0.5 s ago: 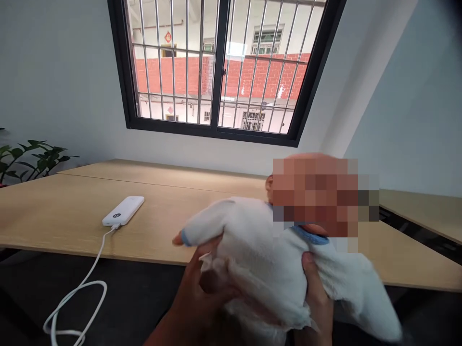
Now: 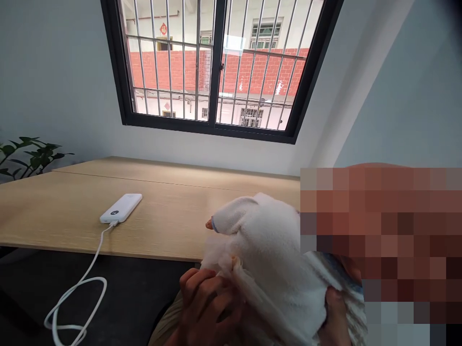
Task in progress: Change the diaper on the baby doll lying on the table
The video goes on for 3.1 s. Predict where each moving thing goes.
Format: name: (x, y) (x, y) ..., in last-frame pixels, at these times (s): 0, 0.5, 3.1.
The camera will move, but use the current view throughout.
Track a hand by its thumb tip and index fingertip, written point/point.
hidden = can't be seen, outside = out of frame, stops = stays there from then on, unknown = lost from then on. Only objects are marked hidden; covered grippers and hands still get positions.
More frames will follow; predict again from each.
baby doll in white outfit: (272, 258) (277, 262) (247, 260)
white disposable diaper: (247, 293) (246, 291) (195, 319)
left hand: (236, 294)/(237, 295) (235, 295)/(229, 291) (218, 248)/(210, 225)

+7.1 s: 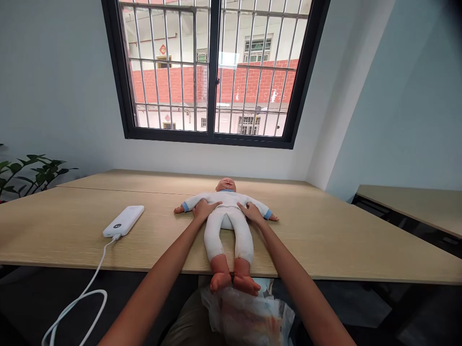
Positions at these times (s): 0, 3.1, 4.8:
left hand: (221, 202)/(210, 201) (218, 267)/(240, 266) (223, 179)/(231, 187)

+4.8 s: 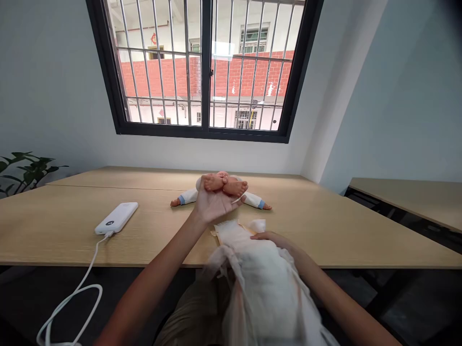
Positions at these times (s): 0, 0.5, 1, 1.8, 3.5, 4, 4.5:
white disposable diaper: hidden hidden (221, 227) (218, 244) (221, 210) (219, 205) (219, 209)
left hand: (215, 174)/(223, 182) (222, 163)/(233, 173) (207, 241)/(229, 240) (177, 250)/(192, 251) (211, 197)/(205, 196) (245, 227)/(254, 218) (238, 205)/(239, 196)

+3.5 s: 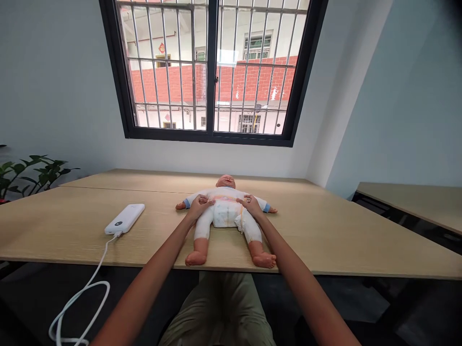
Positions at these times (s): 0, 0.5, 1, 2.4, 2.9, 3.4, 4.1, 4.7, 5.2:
left hand: (216, 200)/(210, 198) (250, 230)/(258, 221) (243, 208)/(243, 199) unknown

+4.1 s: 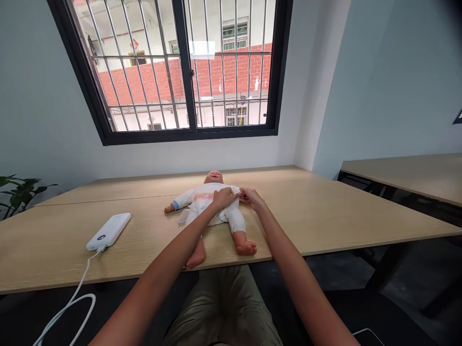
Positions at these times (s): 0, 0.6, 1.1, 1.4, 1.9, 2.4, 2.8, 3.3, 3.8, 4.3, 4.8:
left hand: (237, 195)/(233, 199) (232, 194)/(233, 193) (235, 212)/(235, 202) (235, 214)/(235, 209) (234, 214)/(234, 211) (234, 214)/(228, 199) (229, 213)/(222, 199) (187, 211)/(184, 210) (184, 198)/(181, 199) (193, 195)/(189, 195) (188, 199)/(183, 196)
right hand: (239, 192)/(241, 192) (237, 192)/(234, 185) (230, 194)/(224, 187) (223, 196)/(216, 190) (222, 190)/(218, 191) (226, 185)/(221, 185) (232, 179)/(227, 183) (237, 177)/(231, 183) (230, 180)/(228, 187) (194, 196)/(198, 199) (195, 197)/(196, 192)

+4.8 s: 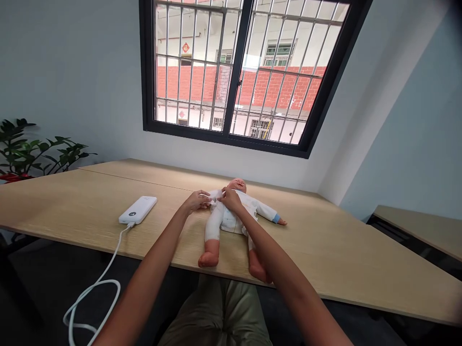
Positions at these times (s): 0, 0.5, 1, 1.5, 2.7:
left hand: (215, 201)/(209, 196) (220, 199)/(214, 196) (233, 203)/(233, 204) (231, 203)/(234, 197) (229, 204)/(226, 198)
right hand: (219, 200)/(220, 195) (228, 199)/(227, 192) (231, 211)/(230, 202) (237, 205)/(236, 200) (228, 204)/(232, 208)

